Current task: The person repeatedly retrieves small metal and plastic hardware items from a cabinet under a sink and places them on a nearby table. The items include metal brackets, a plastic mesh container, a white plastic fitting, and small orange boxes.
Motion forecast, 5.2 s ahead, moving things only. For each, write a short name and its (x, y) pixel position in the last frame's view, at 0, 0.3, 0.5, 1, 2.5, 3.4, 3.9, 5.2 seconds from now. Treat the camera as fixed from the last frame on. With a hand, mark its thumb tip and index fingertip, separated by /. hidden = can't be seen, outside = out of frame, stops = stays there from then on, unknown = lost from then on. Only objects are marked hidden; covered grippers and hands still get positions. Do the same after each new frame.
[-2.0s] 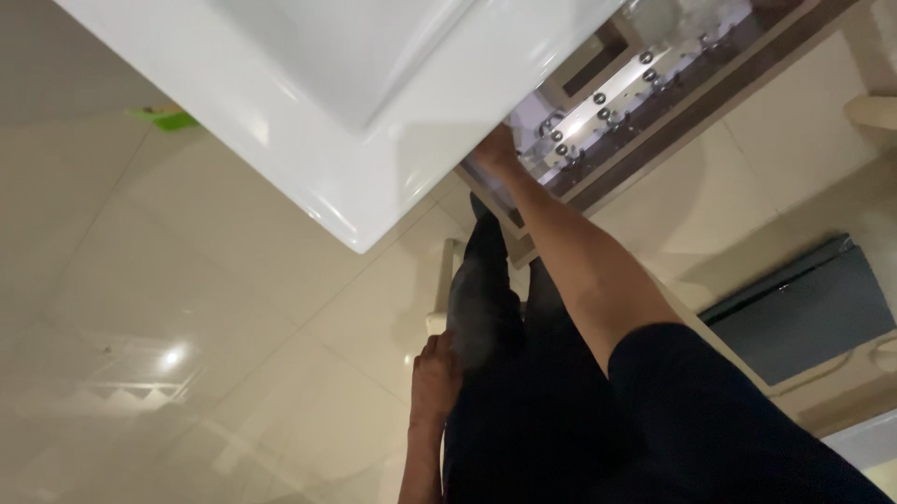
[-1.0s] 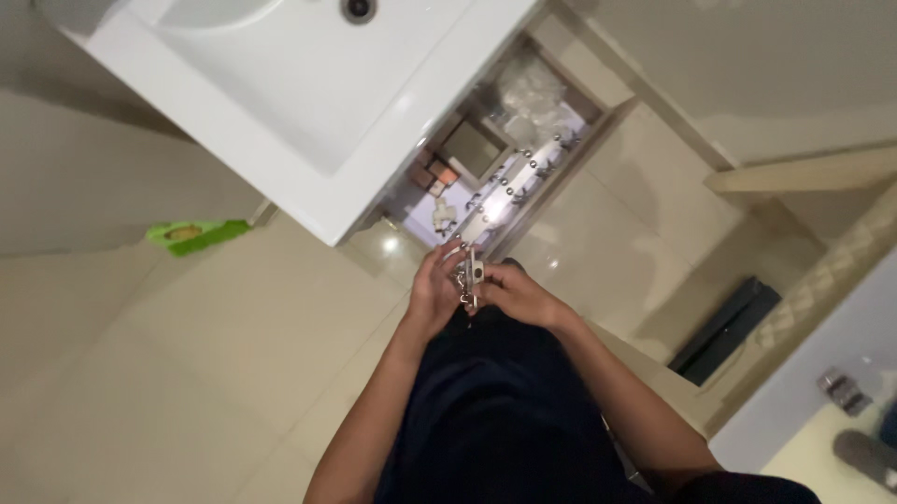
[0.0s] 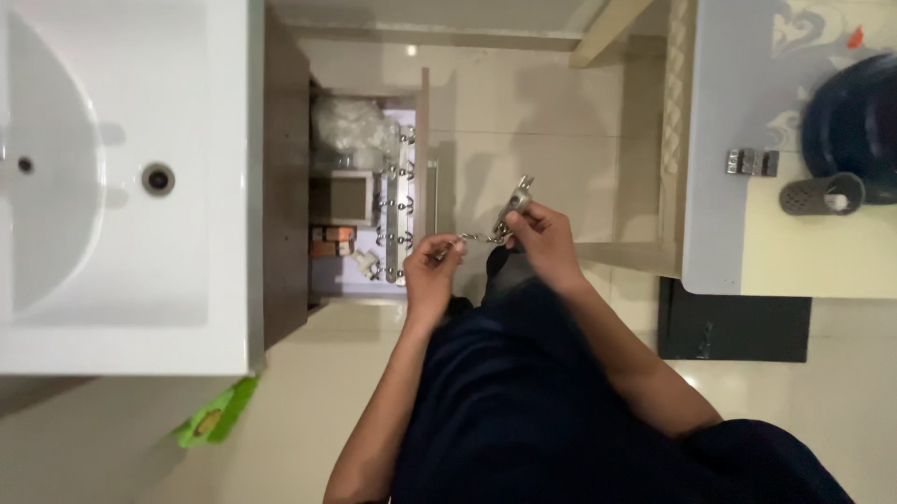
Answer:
metal door chain latch: (513, 210) (556, 185) (601, 169) (705, 175) (759, 188) (758, 186) (758, 177) (753, 147)
bunch of metal hinges: (751, 162) (751, 162) (751, 162) (751, 162) (755, 167) (745, 171) (741, 172) (761, 135)
left hand: (460, 247)/(457, 238) (549, 244)/(551, 234) (605, 213)/(608, 199) (721, 180)/(707, 170) (737, 159)/(791, 153) (732, 163)/(778, 163) (729, 163)/(775, 163) (747, 125)/(796, 125)
right hand: (509, 216)/(502, 218) (559, 180)/(545, 191) (604, 164)/(588, 184) (708, 188)/(688, 191) (745, 184)/(749, 195) (751, 185)/(762, 193) (749, 173)/(752, 181) (731, 174)/(741, 175)

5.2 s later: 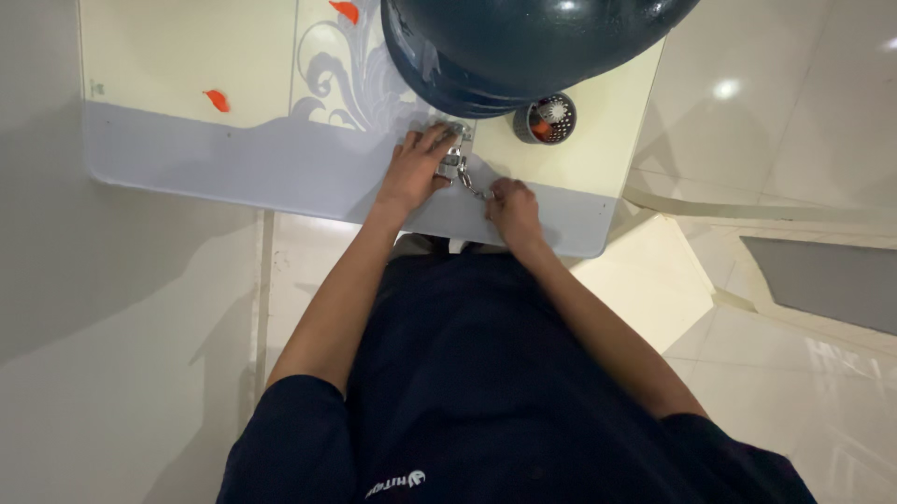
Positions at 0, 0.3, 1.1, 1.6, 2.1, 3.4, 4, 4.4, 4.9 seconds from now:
left hand: (444, 188)/(455, 136) (443, 191)/(455, 134) (467, 191)/(462, 139) (514, 213)/(529, 181) (562, 311)/(580, 297) (623, 441)/(628, 445) (570, 479)/(571, 483) (533, 460)/(533, 460) (544, 436)/(542, 438)
right hand: (491, 199)/(494, 186) (478, 165)/(488, 143) (509, 196)/(517, 174) (538, 219)/(552, 200) (585, 329)/(597, 319) (540, 452)/(540, 453) (492, 474)/(489, 468) (456, 447)/(455, 441) (458, 434)/(453, 433)

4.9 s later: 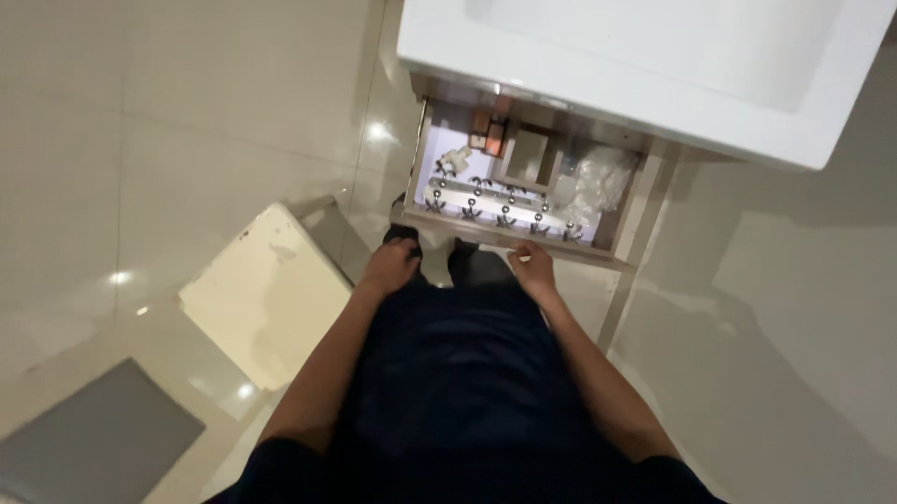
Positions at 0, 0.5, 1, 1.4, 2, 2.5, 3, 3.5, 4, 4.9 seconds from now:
white plastic valve fitting: (453, 161) (453, 161) (453, 167) (443, 166) (473, 180) (544, 271) (580, 376) (612, 410) (589, 366) (536, 432)
left hand: (416, 260)/(415, 247) (333, 268)/(332, 257) (306, 260)/(304, 252) (401, 172)/(394, 139) (457, 178)/(463, 165) (528, 263)/(535, 237) (575, 376)/(579, 359) (577, 417)/(600, 395) (551, 359)/(580, 344) (520, 413)/(545, 403)
right hand: (512, 255)/(516, 248) (460, 178)/(471, 172) (459, 167)/(470, 166) (449, 183)/(462, 169) (476, 202)/(487, 181) (540, 290)/(557, 269) (571, 386)/(589, 369) (610, 424)/(609, 401) (583, 385)/(591, 368) (514, 441)/(539, 458)

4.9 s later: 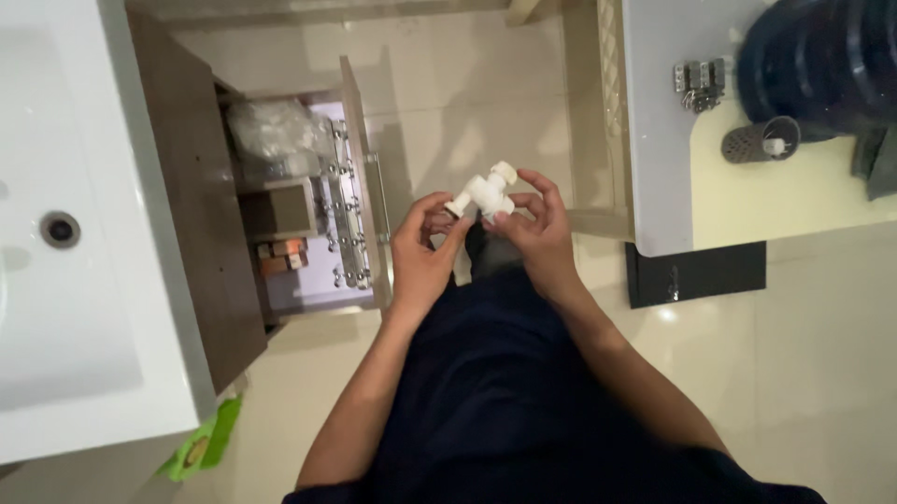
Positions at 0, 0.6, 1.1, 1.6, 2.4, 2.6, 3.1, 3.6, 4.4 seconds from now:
white plastic valve fitting: (485, 193) (505, 164) (609, 115) (675, 136) (698, 24) (702, 26) stops
left hand: (467, 221)/(451, 195) (480, 153)/(477, 133) (618, 83)/(615, 64) (679, 118)/(676, 112) (683, 12)/(689, 2) (690, 14)/(695, 5) (690, 17)/(704, 1) (682, 26)/outside (626, 102)/(630, 74)
right hand: (499, 217)/(520, 171) (536, 173)/(537, 139) (633, 132)/(630, 114) (675, 154)/(679, 147) (702, 32)/(713, 27) (704, 35)/(714, 31) (698, 95)/(714, 94) (737, 144)/(771, 170) (725, 145)/(756, 153)

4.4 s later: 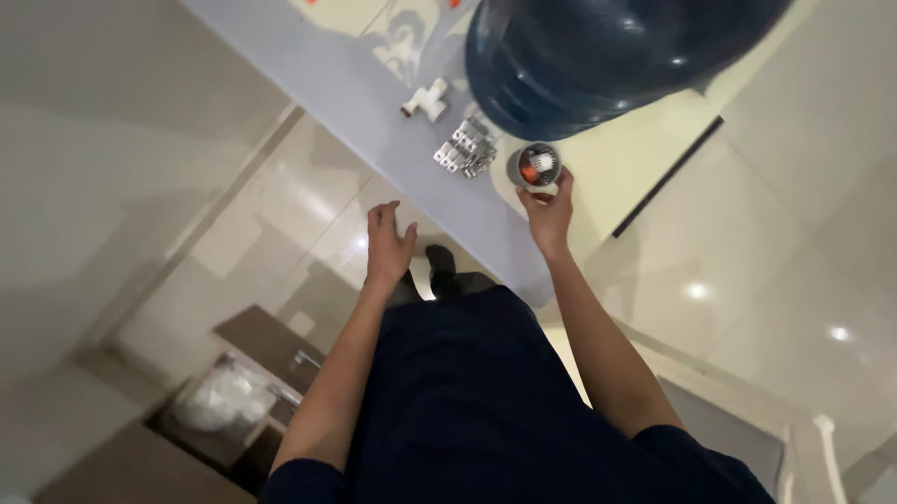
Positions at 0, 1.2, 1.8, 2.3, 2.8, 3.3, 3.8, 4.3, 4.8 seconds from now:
small orange box: (303, 474) (303, 474) (303, 474) (305, 486) (307, 501) outside outside outside (315, 459)
left hand: (413, 224)/(397, 201) (378, 503)/(365, 499) outside outside outside outside outside outside (356, 476)/(250, 475)
right hand: (520, 187)/(555, 167) (397, 400)/(381, 387) (330, 476)/(314, 469) (334, 454)/(326, 444) (326, 493)/(329, 479) outside outside outside (343, 443)/(354, 443)

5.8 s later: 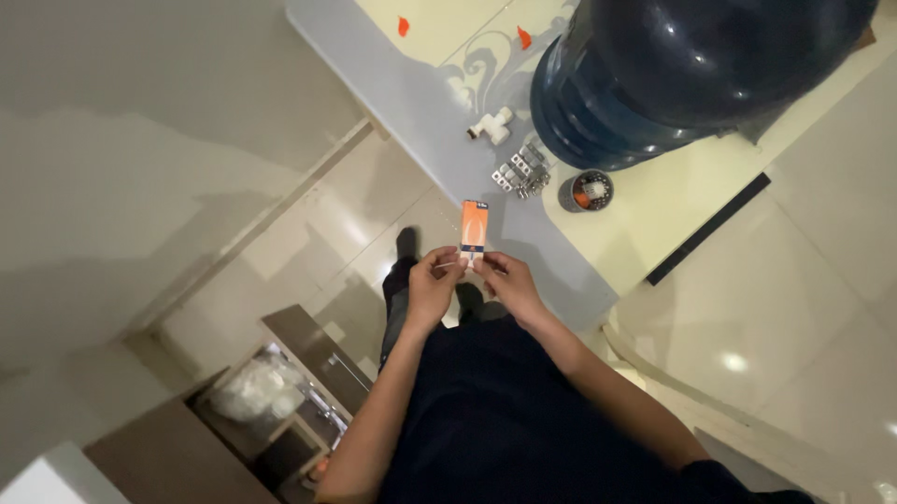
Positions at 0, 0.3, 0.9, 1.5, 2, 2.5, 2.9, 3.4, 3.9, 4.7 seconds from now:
small orange box: (474, 232) (446, 183) (448, 112) (459, 102) (460, 104) (461, 106) (461, 106) (461, 106) hidden hidden
left hand: (463, 261)/(458, 251) (431, 205)/(426, 199) (428, 121)/(427, 121) (438, 123)/(432, 113) (458, 134)/(443, 105) (431, 233)/(415, 214) (400, 349)/(392, 338) (388, 416)/(378, 406) outside outside
right hand: (478, 262)/(475, 259) (459, 222)/(463, 212) (427, 148)/(456, 130) (456, 179)/(472, 165) (480, 214)/(487, 200) (503, 264)/(502, 259) (492, 336)/(499, 331) (459, 349)/(468, 336) (396, 472)/(389, 458) (339, 468)/(340, 450)

